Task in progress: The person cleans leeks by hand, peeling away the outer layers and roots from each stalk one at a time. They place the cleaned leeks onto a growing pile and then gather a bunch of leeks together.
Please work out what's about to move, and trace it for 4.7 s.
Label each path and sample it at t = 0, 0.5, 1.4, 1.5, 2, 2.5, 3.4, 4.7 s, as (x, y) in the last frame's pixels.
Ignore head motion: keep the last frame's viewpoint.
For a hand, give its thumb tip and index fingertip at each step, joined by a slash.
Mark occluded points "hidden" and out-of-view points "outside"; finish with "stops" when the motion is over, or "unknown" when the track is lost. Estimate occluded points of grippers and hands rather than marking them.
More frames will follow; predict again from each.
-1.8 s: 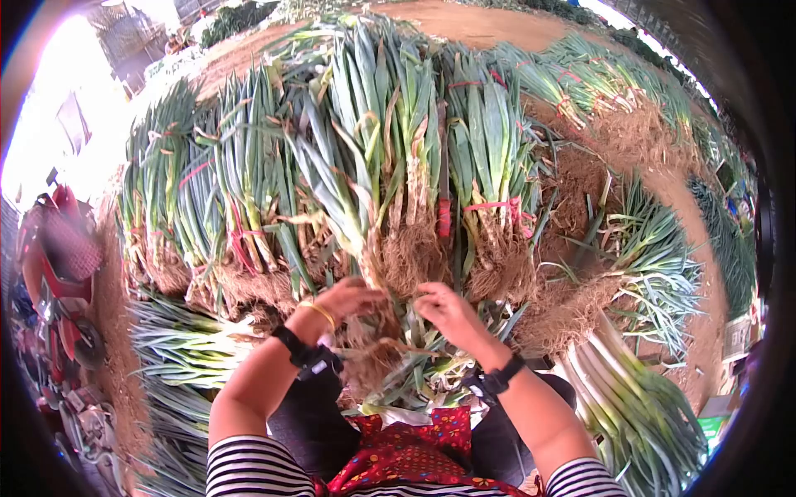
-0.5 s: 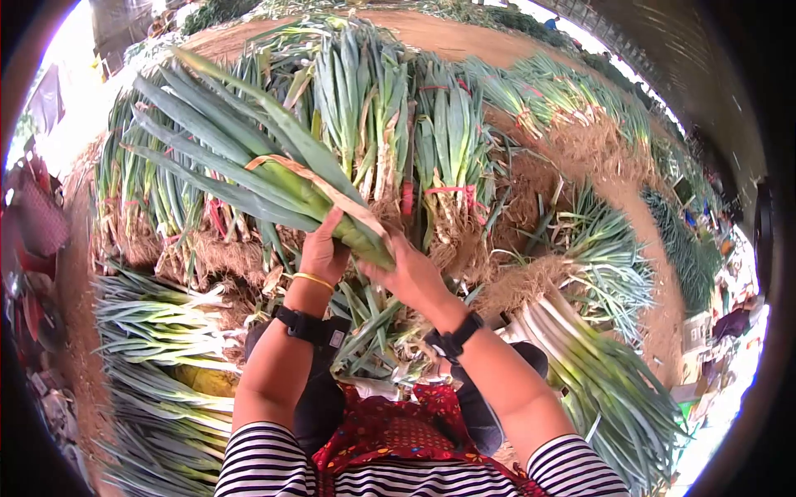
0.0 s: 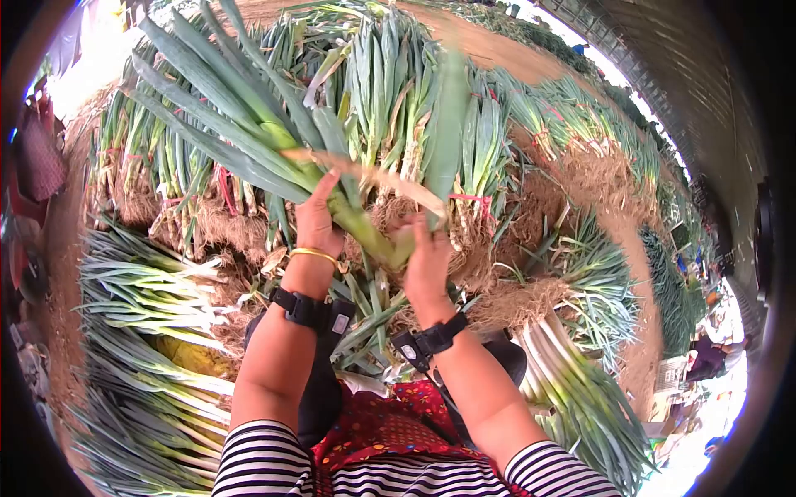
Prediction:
large leek with green leaves and roots: (317, 189) (257, 192) (271, 196) (283, 193) (330, 184) (333, 189) (276, 182) (305, 188)
left hand: (331, 171)/(335, 167) (240, 158)/(246, 157) (264, 165)/(268, 163) (284, 170)/(286, 166) (353, 181)/(341, 164) (344, 176)/(344, 162) (256, 174)/(282, 153) (316, 168)/(320, 164)
right hand: (420, 214)/(410, 218) (485, 322)/(480, 328) (452, 288)/(460, 268) (428, 262)/(441, 233) (368, 197)/(376, 209) (444, 205)/(424, 204) (400, 264)/(406, 238) (438, 237)/(428, 240)

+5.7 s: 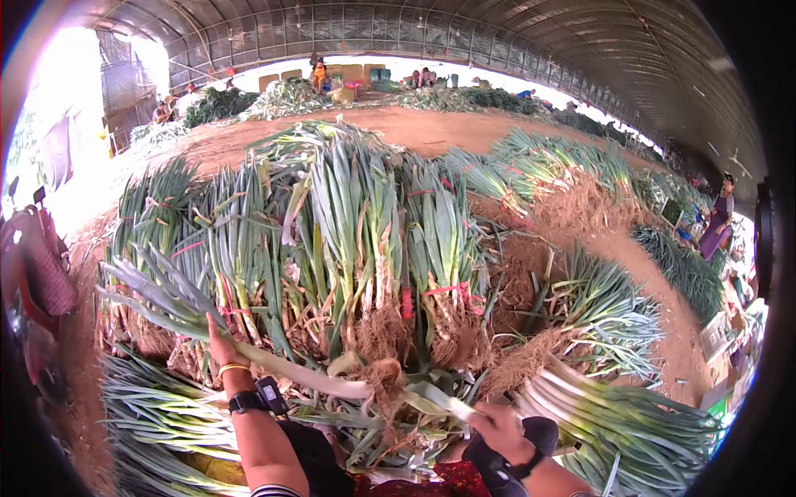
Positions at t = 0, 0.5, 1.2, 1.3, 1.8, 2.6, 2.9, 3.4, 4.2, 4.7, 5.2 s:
large leek with green leaves and roots: (226, 342) (227, 333) (277, 330) (277, 330) (284, 331) (265, 326) (258, 327) (250, 328) (247, 340) (258, 318) (250, 329)
left hand: (207, 312)/(222, 317) (213, 303)/(224, 310) (254, 303)/(267, 310) (255, 304)/(268, 310) (266, 303)/(274, 309) (242, 300)/(258, 294) (227, 301)/(247, 288) (215, 308)/(241, 283) (208, 333)/(231, 296) (214, 316)/(254, 284) (207, 314)/(234, 302)
right hand: (467, 419)/(470, 419) (471, 467)/(470, 461) (328, 353)/(330, 330) (330, 353)/(330, 333) (335, 352)/(334, 339) (412, 309)/(406, 311) (482, 293)/(480, 288) (377, 365)/(380, 341) (371, 394)/(376, 395) (396, 360)/(386, 363) (418, 356)/(408, 363)

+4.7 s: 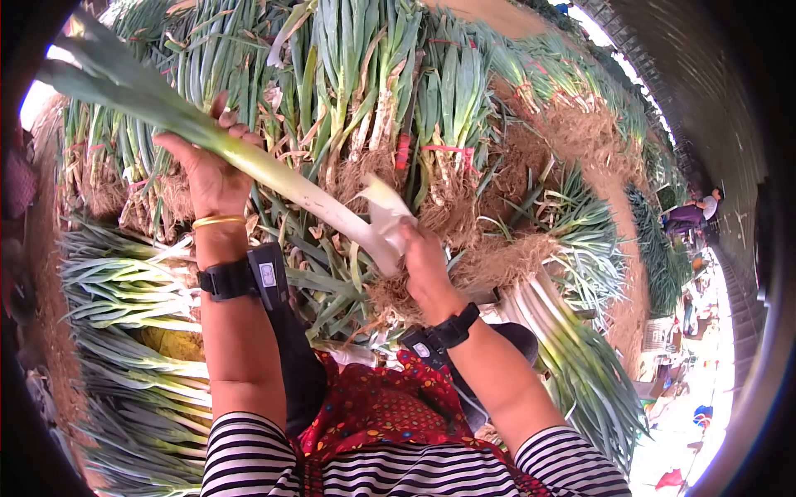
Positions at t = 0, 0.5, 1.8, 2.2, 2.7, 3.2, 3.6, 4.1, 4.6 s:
large leek with green leaves and roots: (221, 142) (207, 159) (234, 138) (289, 145) (288, 144) (300, 138) (224, 146) (182, 150) (273, 127)
left hand: (153, 142)/(224, 91) (147, 142)/(189, 122) (214, 113)/(233, 110) (279, 126)/(299, 118) (293, 129)/(306, 123) (301, 125)/(308, 118) (240, 113)/(229, 118) (200, 121)/(186, 114) (306, 125)/(295, 114)
right hand: (401, 221)/(385, 222) (435, 224)/(421, 230) (409, 237)/(411, 223) (318, 149)/(323, 150) (313, 144)/(319, 147) (350, 130)/(347, 151) (442, 160)/(425, 171) (397, 227)/(403, 210) (315, 197)/(312, 197)

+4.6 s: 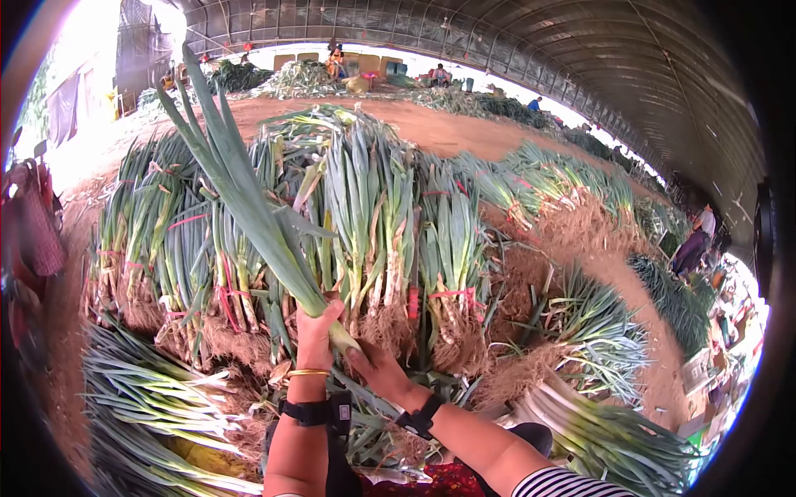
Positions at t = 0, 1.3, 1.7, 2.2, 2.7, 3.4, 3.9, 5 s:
large leek with green leaves and roots: (313, 302) (312, 330) (320, 336) (302, 330) (299, 336) (307, 340) (278, 329) (284, 320)
left hand: (338, 303)/(327, 292) (315, 308)/(322, 276) (319, 318)/(331, 279) (294, 302)/(301, 275) (284, 318)/(305, 276) (290, 323)/(302, 275) (259, 307)/(265, 274) (275, 296)/(270, 297)
right hand: (348, 351)/(344, 350) (380, 377)/(374, 389) (395, 381)/(401, 392) (404, 387)/(395, 393) (396, 404)/(392, 412) (421, 385)/(416, 395) (476, 374)/(465, 375) (400, 363)/(401, 351)

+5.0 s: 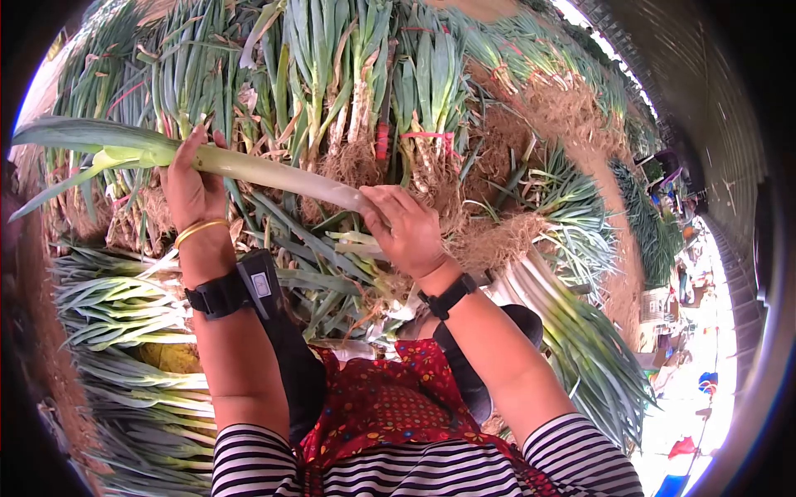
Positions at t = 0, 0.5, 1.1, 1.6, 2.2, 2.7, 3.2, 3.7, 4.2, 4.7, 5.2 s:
large leek with green leaves and roots: (205, 159) (209, 161) (249, 129) (702, 172) (639, 308) (633, 325) (621, 317) (587, 312) (580, 310) stops
left hand: (196, 129)/(192, 133) (202, 131)/(196, 139) (238, 99)/(224, 96) (680, 126)/(678, 94) (651, 308)/(662, 301) (598, 325)/(604, 306) (586, 331)/(595, 315) (587, 331)/(596, 317) (558, 281)/(550, 271) (553, 276)/(544, 265) (549, 276)/(542, 265)
right hand: (368, 208)/(369, 191) (454, 167)/(443, 171) (501, 315)/(499, 288) (704, 366)/(708, 353) (648, 336)/(672, 307) (648, 350)/(661, 324) (643, 340)/(651, 313) (601, 327)/(601, 308) (593, 322)/(594, 315) (589, 320)/(590, 311) (586, 319)/(588, 309)

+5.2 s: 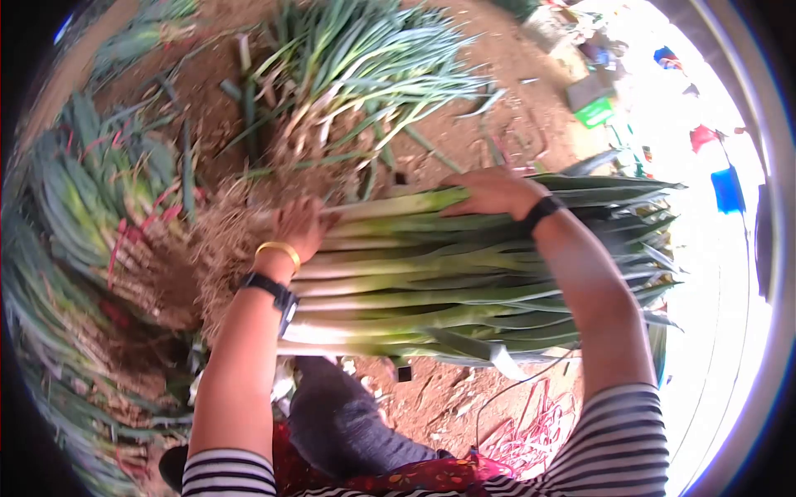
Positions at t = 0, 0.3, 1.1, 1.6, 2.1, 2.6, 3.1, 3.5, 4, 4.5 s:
large leek with green leaves and roots: (429, 201) (438, 204) (449, 220) (439, 215) (448, 199) (420, 199) (419, 199) (427, 213) (427, 213) hidden
left hand: (335, 218)/(317, 209) (332, 222)/(318, 214) (333, 222)/(321, 215) (334, 219)/(322, 214) (330, 218)/(315, 209) (291, 248)/(291, 225) (288, 239)/(285, 225) (226, 345)/(214, 326) (113, 421)/(109, 411) (91, 430)/(92, 420)
right hand: (449, 216)/(447, 182) (452, 194)/(459, 171) (558, 207)/(549, 202) (549, 194)/(552, 204) (550, 186)/(547, 171) (405, 247)/(403, 224) (417, 223)/(412, 212) (417, 234)/(410, 217) (107, 459)/(90, 428) (82, 365)/(75, 345)

